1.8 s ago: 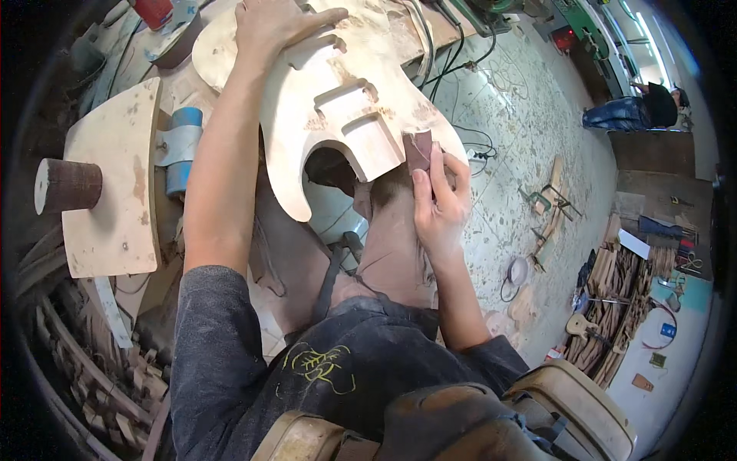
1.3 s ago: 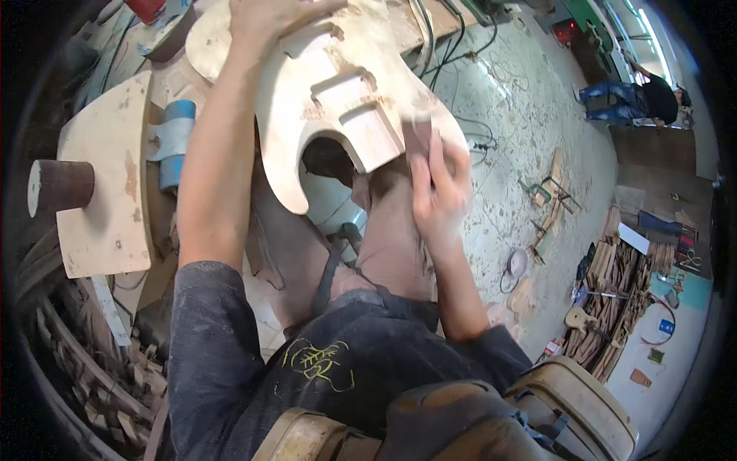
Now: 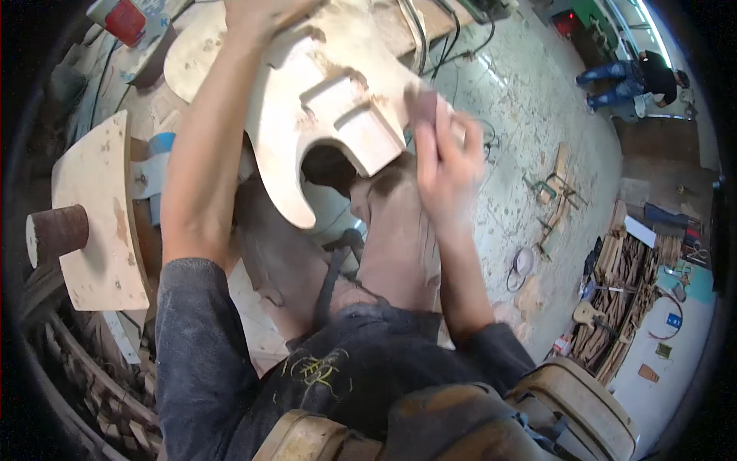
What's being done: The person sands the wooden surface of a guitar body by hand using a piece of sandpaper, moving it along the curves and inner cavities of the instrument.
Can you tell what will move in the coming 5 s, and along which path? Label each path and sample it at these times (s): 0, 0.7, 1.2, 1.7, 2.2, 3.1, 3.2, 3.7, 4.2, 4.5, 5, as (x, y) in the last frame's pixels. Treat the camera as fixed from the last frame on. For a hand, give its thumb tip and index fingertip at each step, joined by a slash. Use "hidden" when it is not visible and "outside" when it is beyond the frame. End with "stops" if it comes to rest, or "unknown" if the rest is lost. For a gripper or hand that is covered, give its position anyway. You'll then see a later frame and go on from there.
sandpaper-wrapped white sanding stick: (424, 124) (422, 131) (430, 123) (437, 113) (440, 117) (422, 143) (419, 147) (446, 131) (450, 125) (436, 130) (430, 131)
right hand: (421, 121)/(437, 93) (419, 138)/(434, 113) (426, 123)/(445, 98) (424, 129)/(445, 104) (425, 139)/(446, 115) (419, 151)/(438, 129) (415, 154)/(436, 131) (437, 134)/(459, 115) (429, 136)/(451, 117) (438, 130)/(464, 112) (433, 132)/(453, 111)

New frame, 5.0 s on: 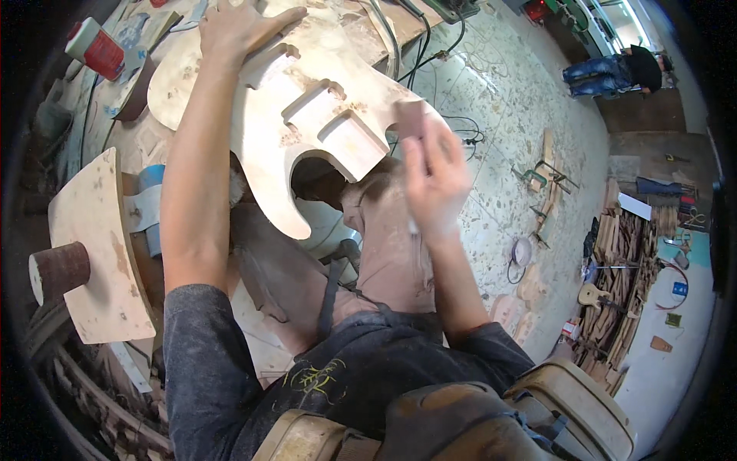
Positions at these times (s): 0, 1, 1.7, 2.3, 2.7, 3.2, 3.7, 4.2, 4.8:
unfinished wooden guitar body: (275, 67) (279, 67) (268, 66) (285, 71) (273, 84) (270, 91) (271, 91) (261, 80) (257, 81)
sandpaper-wrapped white sanding stick: (412, 136) (404, 146) (459, 236) (451, 238) (451, 240) (447, 238) (442, 242) (438, 242) (448, 243)
left hand: (303, 13)/outside (310, 13)/outside (368, 105)/(354, 59) (345, 162)/(331, 124) (299, 196)/(274, 143) (364, 236)/(361, 196) (374, 239)/(388, 204) (344, 158)/(370, 158) (329, 164)/(341, 151)
right hand: (416, 136)/(433, 114) (398, 145)/(408, 115) (464, 223)/(464, 210) (460, 224)/(453, 212) (461, 227)/(452, 216) (456, 224)/(446, 213) (451, 228)/(442, 218) (446, 228)/(437, 217) (458, 228)/(450, 215)

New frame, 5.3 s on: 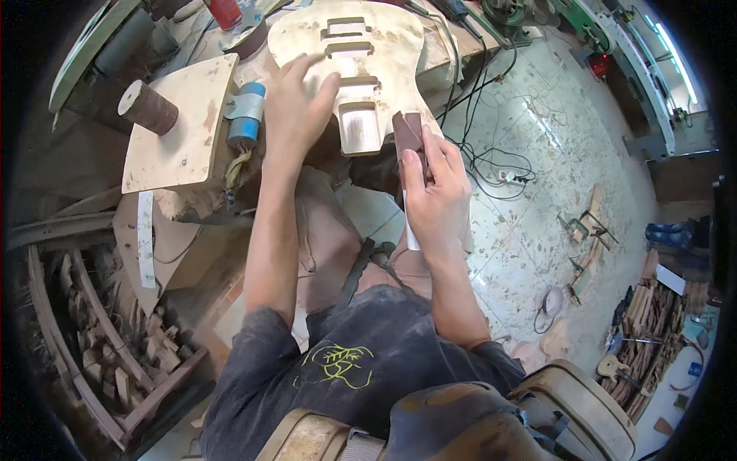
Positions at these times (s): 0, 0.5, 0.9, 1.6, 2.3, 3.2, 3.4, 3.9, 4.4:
unfinished wooden guitar body: (350, 55) (344, 53) (330, 55) (339, 51) (343, 51) (343, 56) (340, 50) (342, 49) (353, 52)
sandpaper-wrapped white sanding stick: (412, 152) (404, 123) (400, 150) (406, 120) (413, 158) (406, 151) (404, 149) (435, 240) (436, 238)
left hand: (333, 75)/(318, 57) (359, 87)/(340, 54) (358, 81)/(317, 39) (363, 79)/(325, 40) (355, 77)/(333, 52) (360, 79)/(338, 54) (354, 76)/(333, 50) (348, 73)/(329, 47) (408, 171)/(405, 159)
right hand: (410, 157)/(425, 133) (402, 137)/(413, 113) (401, 141)/(410, 116) (401, 134)/(412, 110) (412, 164)/(426, 139) (402, 141)/(410, 117) (401, 140)/(410, 117) (431, 232)/(441, 214) (431, 231)/(440, 214)

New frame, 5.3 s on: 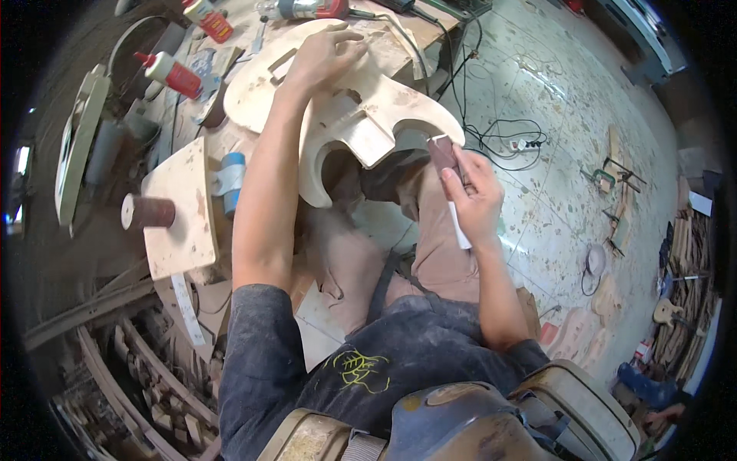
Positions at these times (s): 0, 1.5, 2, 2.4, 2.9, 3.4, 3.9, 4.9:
sandpaper-wrapped white sanding stick: (449, 175) (414, 112) (423, 131) (458, 146) (417, 124) (414, 114) (465, 165) (439, 103)
left hand: (364, 47)/(356, 35) (354, 32)/(311, 16) (355, 30)/(311, 16) (352, 30)/(311, 16) (353, 32)/(312, 17) (354, 30)/(312, 15) (346, 27)/(311, 15) (351, 32)/(314, 16)
right hand: (447, 172)/(456, 150) (411, 121)/(413, 91) (420, 135)/(420, 107) (455, 156)/(459, 126) (418, 130)/(418, 102) (416, 128)/(417, 102) (460, 174)/(465, 147) (433, 121)/(441, 95)

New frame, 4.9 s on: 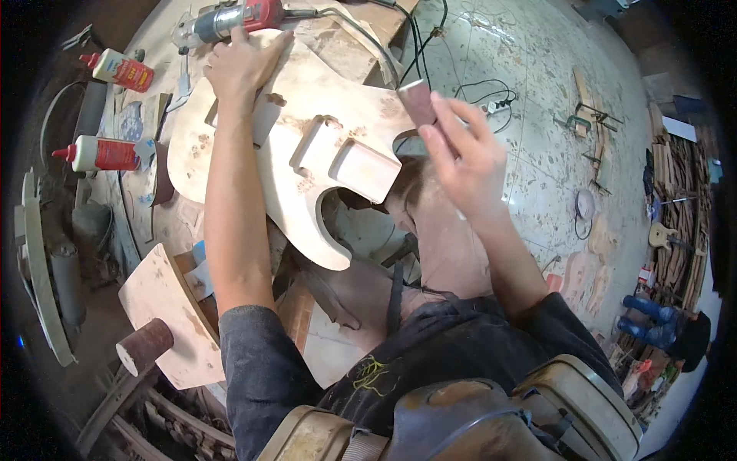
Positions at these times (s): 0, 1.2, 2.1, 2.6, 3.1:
unfinished wooden guitar body: (273, 122) (272, 121) (280, 136) (280, 136) (258, 115)
sandpaper-wrapped white sanding stick: (427, 118) (388, 129) (517, 228) (496, 184) (482, 124)
left hand: (290, 37)/(240, 27) (292, 37)/(239, 31) (482, 275)/(468, 262) (274, 260)/(299, 243) (311, 244)/(321, 235)
right hand: (423, 140)/(429, 108) (402, 155)/(399, 123) (522, 215)/(523, 200) (501, 170)/(495, 156) (479, 104)/(475, 105)

